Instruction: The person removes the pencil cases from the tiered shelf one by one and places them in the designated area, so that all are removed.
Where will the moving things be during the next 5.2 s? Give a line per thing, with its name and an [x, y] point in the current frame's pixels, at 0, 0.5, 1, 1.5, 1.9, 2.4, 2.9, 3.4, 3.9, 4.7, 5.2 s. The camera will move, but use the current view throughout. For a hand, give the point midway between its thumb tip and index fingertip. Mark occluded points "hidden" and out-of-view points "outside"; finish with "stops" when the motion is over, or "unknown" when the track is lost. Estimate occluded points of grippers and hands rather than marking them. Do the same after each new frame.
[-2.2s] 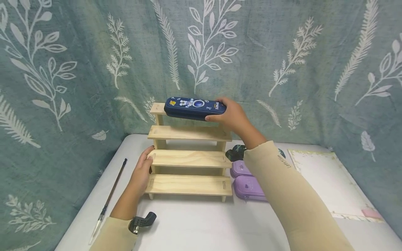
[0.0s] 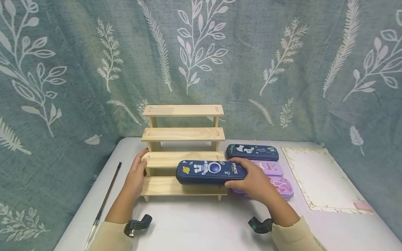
navy astronaut pencil case: [211, 172] [220, 182] [238, 182] [255, 184] [261, 190] [265, 197] [266, 199] [265, 202] [265, 205] [265, 208] [265, 209]
right hand: [231, 169] [239, 178] [256, 178] [271, 182] [277, 187] [282, 193] [283, 196] [281, 199] [281, 201] [282, 205] [284, 206]

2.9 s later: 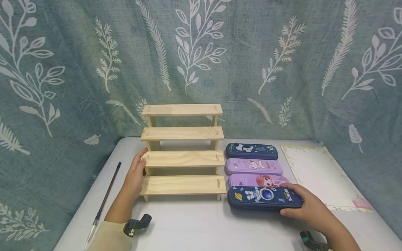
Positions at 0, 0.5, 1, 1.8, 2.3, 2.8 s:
navy astronaut pencil case: [265, 198] [264, 201] [264, 204] [264, 207] stops
right hand: [282, 194] [280, 197] [280, 200] [281, 204] stops

